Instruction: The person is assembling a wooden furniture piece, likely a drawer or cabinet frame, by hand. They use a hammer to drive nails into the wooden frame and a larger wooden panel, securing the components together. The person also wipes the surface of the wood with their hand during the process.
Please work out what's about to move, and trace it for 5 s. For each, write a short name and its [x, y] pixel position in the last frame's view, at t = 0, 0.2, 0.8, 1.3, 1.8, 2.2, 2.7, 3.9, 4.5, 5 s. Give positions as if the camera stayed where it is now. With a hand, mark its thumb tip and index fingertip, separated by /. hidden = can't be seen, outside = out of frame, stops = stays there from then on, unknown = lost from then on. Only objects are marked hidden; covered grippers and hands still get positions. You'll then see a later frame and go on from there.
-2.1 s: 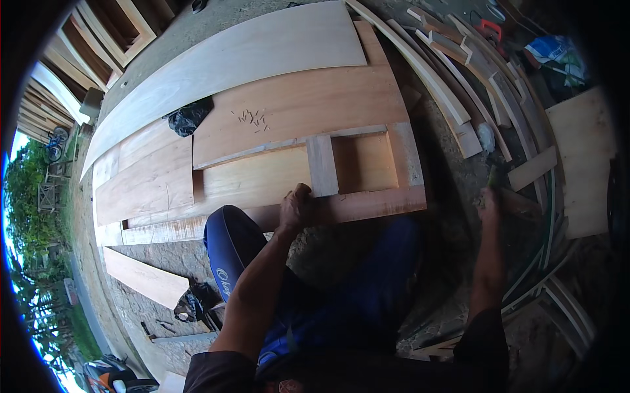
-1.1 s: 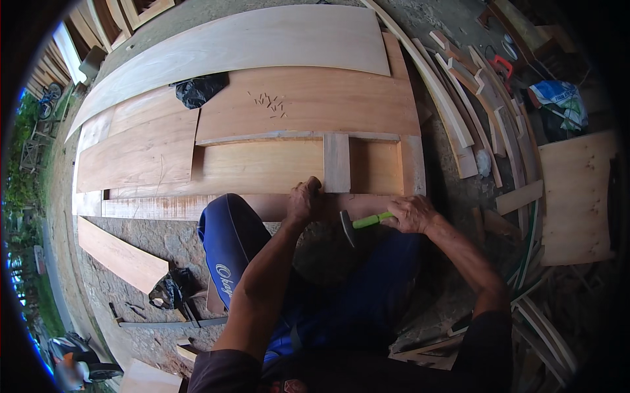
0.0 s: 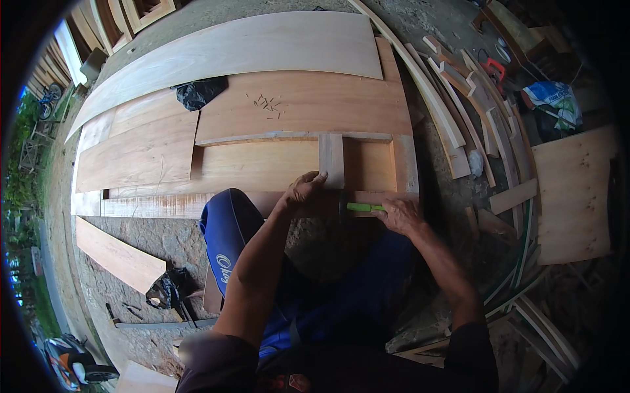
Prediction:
green-handled hammer: [363, 207] [363, 231] [363, 211] [374, 211] [363, 205] [352, 203] [353, 201] [363, 139] [354, 126] [348, 147]
left hand: [325, 177]/[325, 176] [336, 178]/[335, 182] [333, 179]/[320, 176] [337, 177]/[323, 175] [335, 179]/[319, 177] [307, 162]/[313, 169] [309, 162]/[318, 169] [338, 180]/[322, 174] [338, 185]/[322, 162] [339, 187]/[324, 163]
right hand: [374, 212]/[386, 206] [376, 234]/[386, 224] [374, 221]/[388, 213] [380, 226]/[386, 225] [371, 218]/[378, 219] [361, 215]/[368, 218] [359, 214]/[368, 220] [361, 164]/[368, 141] [359, 156]/[363, 132] [357, 174]/[355, 153]

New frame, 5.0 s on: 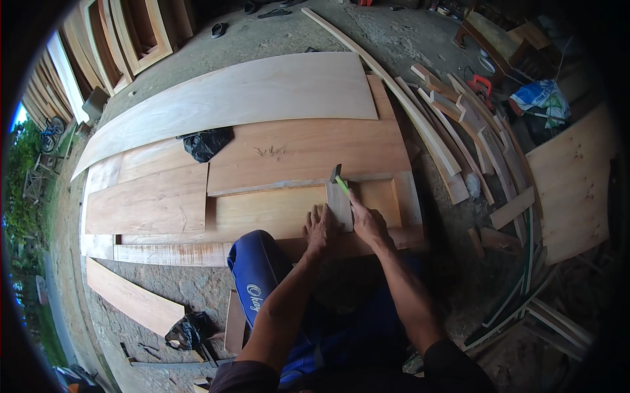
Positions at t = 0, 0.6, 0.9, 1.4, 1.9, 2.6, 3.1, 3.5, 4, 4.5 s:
green-handled hammer: [345, 188] [345, 187] [344, 187] [377, 240] [366, 240] [370, 236] [367, 238] [364, 238] [346, 188] [357, 184]
right hand: [356, 212]/[352, 193] [355, 209]/[352, 188] [352, 208]/[349, 187] [384, 250]/[388, 246] [373, 249]/[380, 248] [377, 245]/[384, 243] [376, 247]/[384, 246] [374, 249]/[382, 247] [360, 214]/[356, 192] [362, 209]/[364, 188]

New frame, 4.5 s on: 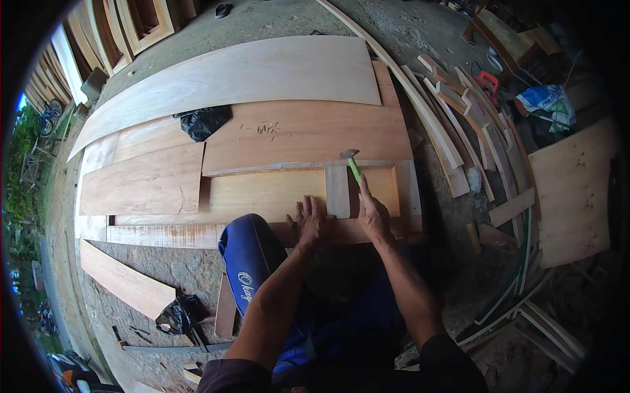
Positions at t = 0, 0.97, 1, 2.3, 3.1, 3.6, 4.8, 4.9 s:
green-handled hammer: [356, 173] [357, 226] [357, 224] [373, 197] [359, 224] [358, 230] [332, 249] [332, 249]
left hand: [334, 219]/[310, 200] [333, 218]/[314, 199] [333, 217]/[315, 198] [333, 219]/[309, 200] [325, 220]/[307, 201] [333, 213]/[320, 193] [248, 223]/[247, 206] [272, 228]/[272, 213]
right hand: [360, 199]/[363, 177] [378, 240]/[368, 226] [377, 240]/[367, 226] [367, 207]/[372, 196] [366, 247]/[368, 226] [373, 251]/[369, 232] [329, 252]/[331, 244] [349, 253]/[351, 243]

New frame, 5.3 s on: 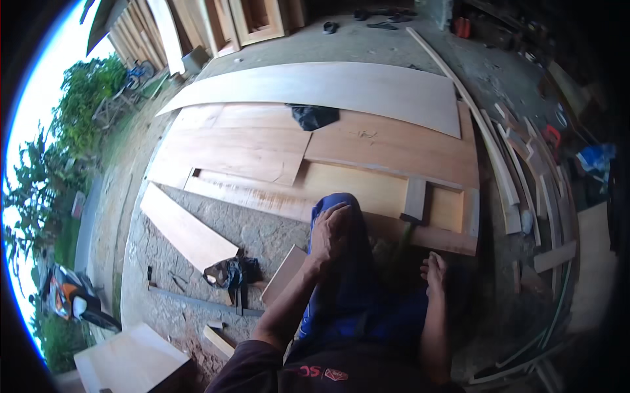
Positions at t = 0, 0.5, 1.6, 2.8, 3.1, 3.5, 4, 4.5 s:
wooden nail box with compartments: hidden outside [251, 352] stops
small metal nail: hidden hidden hidden hidden hidden hidden [249, 335] [226, 332]
left hand: [346, 226]/[348, 208] [311, 342]/[312, 340] [245, 336]/[241, 334] [269, 337]/[264, 343] [256, 343]/[256, 343] [253, 346]/[254, 342] [239, 335]/[244, 330] [227, 336]/[232, 333]
right hand: [431, 255]/[429, 251] [437, 260]/[437, 258] [438, 260]/[437, 256] [435, 259]/[435, 254] [434, 258]/[434, 254] [434, 257]/[435, 253] [436, 253]/[436, 249] [421, 244]/[419, 239]

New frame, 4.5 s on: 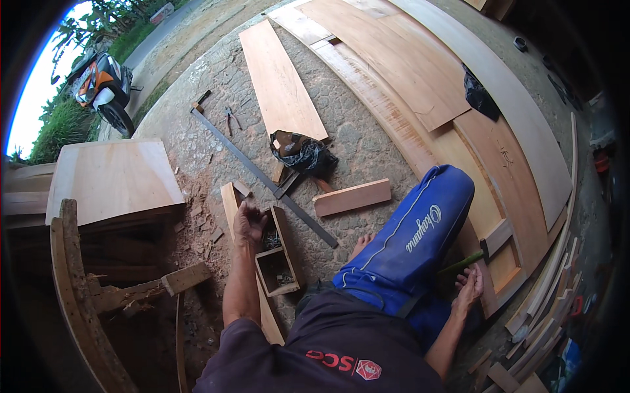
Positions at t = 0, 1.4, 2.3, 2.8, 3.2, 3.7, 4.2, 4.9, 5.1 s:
green-handled hammer: [464, 260] [464, 260] [464, 260] [468, 255] [456, 260] [485, 286] [482, 272] [480, 273] [486, 276]
small metal nail: [248, 197] [263, 227] [449, 246] [476, 243] [489, 242] [474, 252] hidden hidden hidden
left hand: [246, 202]/[253, 204] [262, 229]/[262, 231] [441, 252]/[440, 254] [475, 230]/[476, 227] [498, 234]/[493, 236] [478, 249]/[475, 250] stops
right hand: [476, 269]/[475, 263] [457, 277]/[455, 272] [453, 253]/[460, 246] [466, 255]/[478, 253] [457, 266]/[461, 266] [488, 294]/[491, 291] [484, 283]/[493, 274] [484, 284]/[491, 275] [490, 285]/[498, 276]

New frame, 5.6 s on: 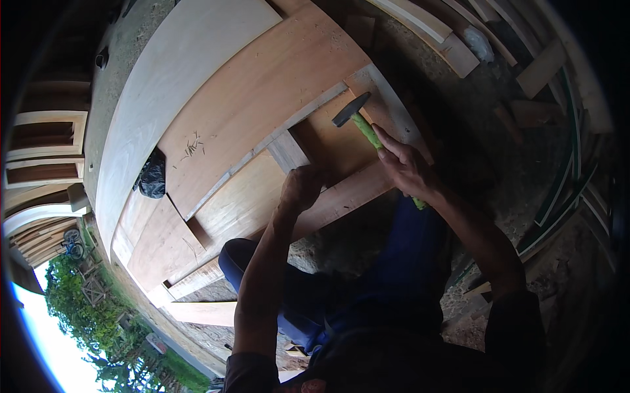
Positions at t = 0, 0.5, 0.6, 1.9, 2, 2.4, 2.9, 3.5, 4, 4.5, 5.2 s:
green-handled hammer: [371, 136] [359, 161] [358, 161] [350, 180] [341, 185] [338, 184] [337, 182] [351, 138] [351, 161] [378, 74] [357, 171]
left hand: [324, 177]/[328, 173] [324, 175]/[317, 168] [324, 175]/[317, 168] [319, 185]/[315, 180] [318, 184]/[313, 179] [318, 179]/[314, 175] [322, 183]/[315, 175] [320, 186]/[313, 180] [319, 185]/[311, 179] [323, 189]/[314, 183] unknown
right hand: [380, 165]/[369, 139] [371, 176]/[363, 156] [371, 170]/[361, 149] [385, 192]/[362, 172] [381, 194]/[352, 179] [374, 184]/[344, 178] [377, 184]/[345, 176] [369, 146]/[354, 128] [364, 149]/[346, 131] [371, 129]/[358, 105] [371, 132]/[360, 108]

